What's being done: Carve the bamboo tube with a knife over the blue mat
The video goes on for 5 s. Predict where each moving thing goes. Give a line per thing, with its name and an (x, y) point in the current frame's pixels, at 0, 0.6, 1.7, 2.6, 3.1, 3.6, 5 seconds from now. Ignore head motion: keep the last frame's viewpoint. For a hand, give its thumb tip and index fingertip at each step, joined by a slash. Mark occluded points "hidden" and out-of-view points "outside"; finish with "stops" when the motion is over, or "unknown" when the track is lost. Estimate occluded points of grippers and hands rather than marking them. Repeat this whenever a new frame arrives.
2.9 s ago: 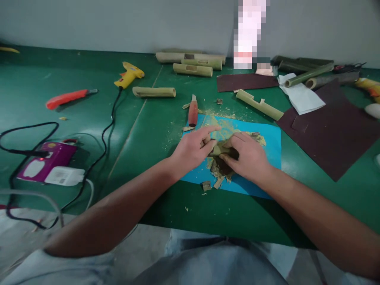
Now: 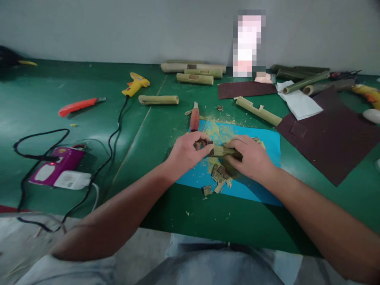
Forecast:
small dark folded sandpaper piece: (200, 146) (198, 140) (202, 144) (204, 146) (205, 147) (208, 151) (206, 144)
left hand: (211, 146)/(210, 144) (208, 139)/(204, 139) (211, 140)/(215, 139) (215, 144)/(218, 143) (217, 146)/(219, 144) (218, 147)/(220, 145) (215, 140)/(218, 137)
right hand: (228, 156)/(225, 150) (229, 153)/(229, 150) (230, 155)/(230, 158) (229, 154)/(226, 149) (229, 154)/(226, 149) (228, 154)/(226, 148) (234, 158)/(238, 159)

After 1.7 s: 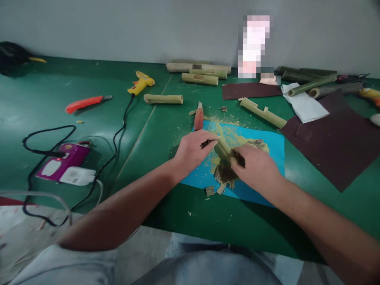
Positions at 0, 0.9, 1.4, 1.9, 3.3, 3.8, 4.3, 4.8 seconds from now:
green bamboo tube with slot and slanted end: (228, 154) (227, 154) (227, 153) (227, 154) (232, 153) (232, 153) (233, 154) (235, 157)
small dark folded sandpaper piece: (205, 144) (208, 147) (209, 147) (212, 151) (210, 144) (214, 154) (215, 159) (218, 147)
left hand: (215, 141)/(219, 140) (219, 145)/(222, 144) (221, 147)/(223, 145) (222, 148)/(224, 146) (219, 141)/(222, 138) (223, 150)/(226, 147) (225, 156)/(229, 152) (225, 144)/(226, 143)
right hand: (234, 156)/(234, 159) (233, 155)/(230, 150) (233, 155)/(230, 150) (232, 155)/(229, 149) (238, 159)/(241, 161) (236, 160)/(241, 164) (238, 165)/(241, 166) (238, 165)/(243, 165)

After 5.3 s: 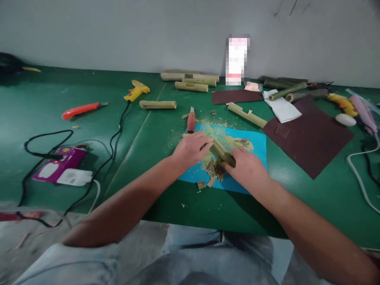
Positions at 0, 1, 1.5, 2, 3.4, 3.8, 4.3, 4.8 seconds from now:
small dark folded sandpaper piece: (204, 146) (210, 159) (205, 148) (207, 147) (212, 155) (214, 159) (210, 153) (214, 162)
left hand: (216, 146)/(215, 147) (216, 149)/(216, 149) (215, 146)/(214, 147) (216, 148)/(216, 148) (221, 153)/(220, 154) stops

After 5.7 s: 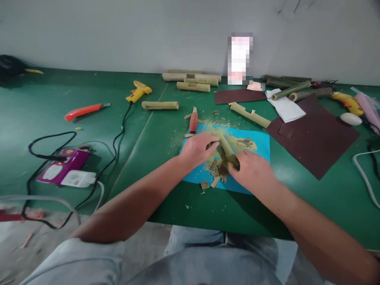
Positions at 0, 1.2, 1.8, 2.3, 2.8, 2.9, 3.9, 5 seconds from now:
small dark folded sandpaper piece: (210, 146) (211, 140) (210, 142) (223, 168) (210, 144) (218, 163) (210, 144) (211, 144)
left hand: (217, 144)/(219, 142) (221, 144)/(222, 145) (219, 143)/(221, 142) (226, 156)/(223, 160) (220, 145)/(221, 145) (223, 152)/(224, 153) (219, 143)/(221, 142) (218, 139)/(219, 140)

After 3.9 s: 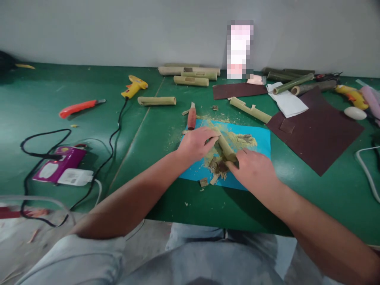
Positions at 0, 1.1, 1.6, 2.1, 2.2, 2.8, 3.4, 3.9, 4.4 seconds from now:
small dark folded sandpaper piece: (209, 141) (209, 141) (207, 137) (222, 162) (218, 153) (220, 161) (208, 137) (215, 153) (204, 135)
left hand: (218, 140)/(220, 139) (217, 136)/(218, 136) (217, 139)/(219, 138) (225, 153)/(225, 155) (222, 149)/(223, 149) (225, 154)/(226, 154) (220, 141)/(222, 141) (222, 146)/(224, 146) (216, 136)/(219, 134)

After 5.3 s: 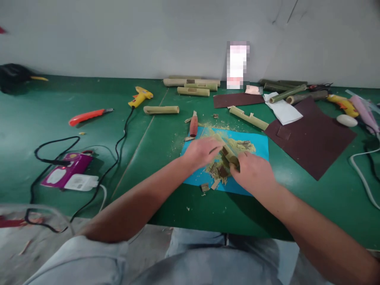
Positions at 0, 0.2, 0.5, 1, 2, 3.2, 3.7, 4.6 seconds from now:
small dark folded sandpaper piece: (213, 150) (214, 149) (210, 142) (209, 139) (209, 140) (211, 147) (212, 149) (209, 142)

